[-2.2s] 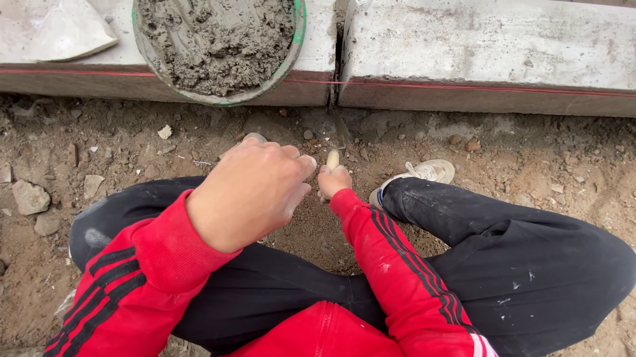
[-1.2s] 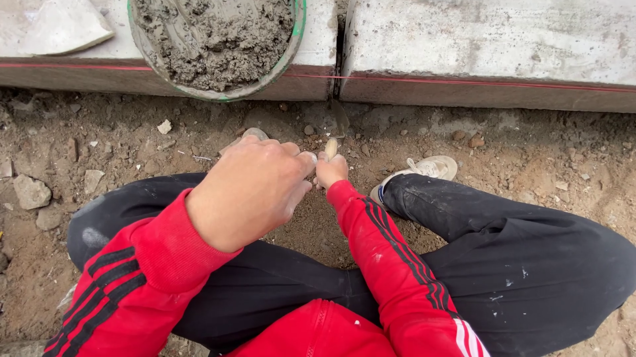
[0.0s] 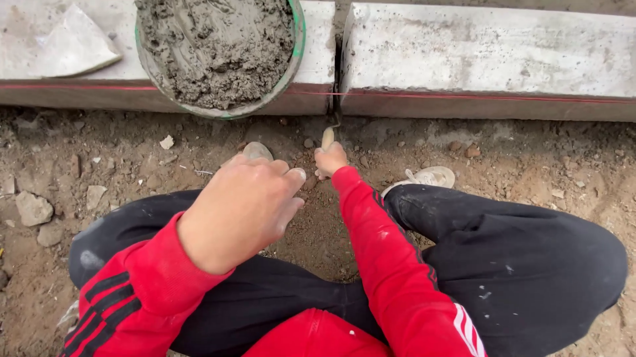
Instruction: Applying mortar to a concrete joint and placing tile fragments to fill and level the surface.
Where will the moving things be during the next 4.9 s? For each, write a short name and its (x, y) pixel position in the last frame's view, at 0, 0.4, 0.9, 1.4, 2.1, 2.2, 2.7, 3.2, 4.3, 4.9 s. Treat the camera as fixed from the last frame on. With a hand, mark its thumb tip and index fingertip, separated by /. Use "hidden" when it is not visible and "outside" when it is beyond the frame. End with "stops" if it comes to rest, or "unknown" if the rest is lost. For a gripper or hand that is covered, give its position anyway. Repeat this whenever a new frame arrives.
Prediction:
wooden-handled trowel: (334, 123) (335, 118) (339, 151) (339, 147) (347, 148) (348, 149) (353, 154) (355, 161) (326, 129) (330, 138)
thin grey tile shard: hidden hidden (331, 112) (331, 112) (330, 100) (331, 99) (332, 92) (334, 80) hidden hidden
left hand: (298, 205)/(287, 196) (307, 198)/(292, 189) (315, 195)/(302, 187) (312, 138)/(305, 139) (329, 113)/(327, 121) (330, 113)/(328, 123) (333, 107)/(330, 107) (331, 104)/(326, 109) (230, 168)/(228, 177) (257, 181)/(256, 191)
right hand: (318, 150)/(324, 154) (318, 146)/(326, 137) (317, 176)/(328, 174) (328, 172)/(333, 174) (339, 174)/(343, 182) (339, 174)/(343, 182) (346, 181)/(351, 185) (352, 188)/(355, 192) (311, 142)/(306, 151) (318, 153)/(316, 162)

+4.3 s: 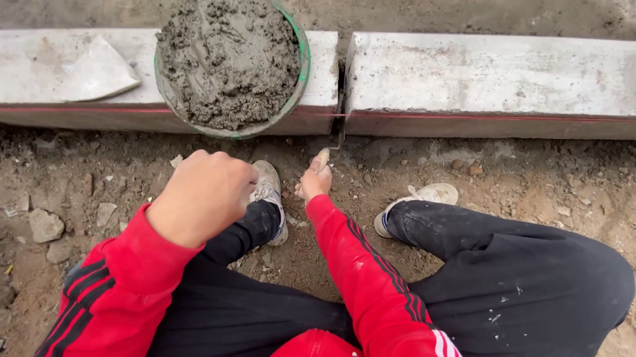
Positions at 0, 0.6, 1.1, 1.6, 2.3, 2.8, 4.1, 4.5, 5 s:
wooden-handled trowel: (332, 147) (336, 155) (328, 145) (331, 151) (329, 150) (331, 140) (334, 134) stops
left hand: (242, 182)/(239, 191) (266, 195)/(266, 204) (260, 193)/(259, 205) (273, 201)/(274, 206) (271, 197)/(273, 204) (275, 200)/(274, 206) (282, 202)/(285, 205) (277, 200)/(279, 205) (285, 199)/(284, 204)
right hand: (317, 159)/(312, 168) (324, 170)/(322, 179) (319, 153)/(313, 166) (318, 165)/(314, 176) (320, 157)/(313, 169) (322, 149)/(313, 162) (322, 150)/(318, 161) (322, 151)/(317, 161) (322, 143)/(311, 158)

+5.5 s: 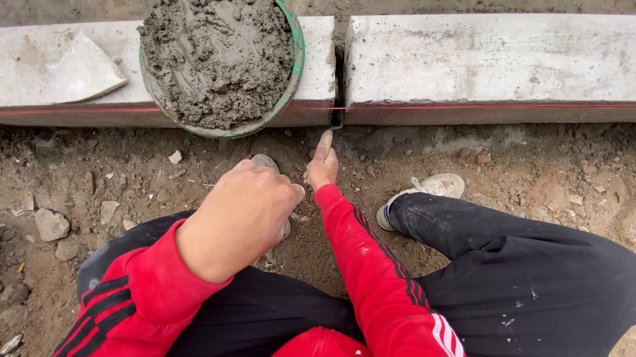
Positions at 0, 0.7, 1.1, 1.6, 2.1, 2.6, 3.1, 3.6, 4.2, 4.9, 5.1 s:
wooden-handled trowel: (333, 127) (332, 126) (331, 124) (329, 129) (330, 133) (333, 129) (333, 126) (334, 127) (329, 146) (329, 142) (328, 139)
left hand: (278, 208)/(279, 213) (281, 208)/(280, 214) (281, 208)/(281, 213) (280, 210)/(280, 215) (278, 210)/(278, 217) (281, 210)/(279, 217) (287, 211)/(290, 214) (282, 215)/(282, 223) (276, 222)/(275, 225) (277, 217)/(275, 223) (277, 216)/(275, 225)
right hand: (324, 143)/(317, 152) (324, 140)/(315, 151) (321, 138)/(313, 150) (318, 144)/(316, 153) (318, 144)/(317, 154) (321, 141)/(316, 153) (322, 135)/(321, 148) (323, 142)/(321, 144) (312, 163)/(315, 172) (310, 156)/(305, 160) (307, 149)/(304, 154)

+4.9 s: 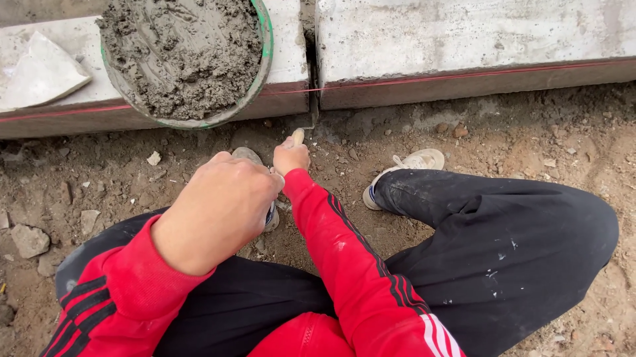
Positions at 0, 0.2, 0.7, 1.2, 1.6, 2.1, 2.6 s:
wooden-handled trowel: (307, 126) (306, 122) (302, 114) (305, 111) (309, 117) (338, 134) (260, 83)
left hand: (258, 196)/(257, 202) (258, 196)/(257, 205) (260, 198)/(261, 206) (267, 194)/(267, 203) (265, 186)/(263, 184) (313, 252)/(318, 257) (322, 229)/(329, 233)
right hand: (290, 141)/(286, 146) (286, 134)/(284, 139) (271, 130)/(281, 127) (274, 128)/(285, 121) (284, 130)/(292, 136) (361, 185)/(360, 188) (274, 100)/(290, 120)

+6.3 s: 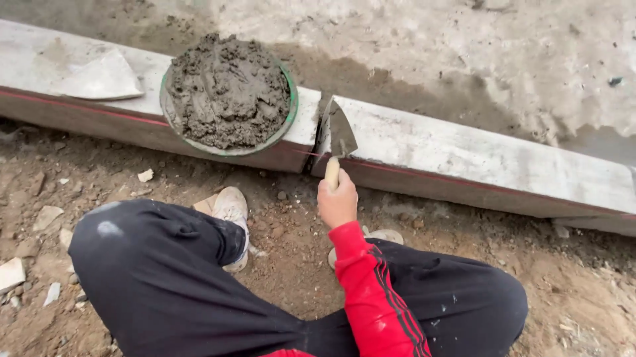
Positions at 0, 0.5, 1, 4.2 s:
wooden-handled trowel: (337, 147) (329, 140) (300, 148) (357, 180)
right hand: (323, 183)/(335, 170) (322, 180)/(322, 178) (309, 160)/(311, 173) (373, 217)/(370, 225)

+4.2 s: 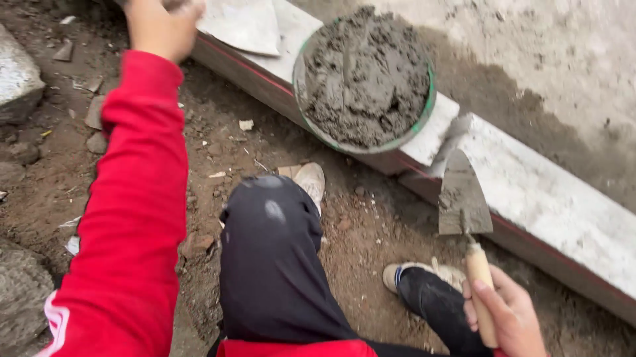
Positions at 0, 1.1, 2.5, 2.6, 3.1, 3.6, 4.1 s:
wooden-handled trowel: (468, 230) (427, 168) (250, 95) (243, 86) (234, 60) (266, 109) (254, 65)
large white tile fragment: (243, 25) (241, 23) (217, 59) (206, 56) (205, 77) (140, 115) (221, 54)
left hand: (195, 2)/outside (224, 40)/(222, 47) (215, 78)/(216, 80) (208, 80)/(209, 80) (204, 89)/(203, 89) (147, 143)/(149, 139) (217, 70)/(217, 72)
right hand: (472, 280)/(462, 284) (403, 198)/(416, 202) (249, 141)/(256, 148) (245, 131)/(256, 137) (231, 92)/(246, 86) (267, 164)/(275, 168) (252, 121)/(264, 123)

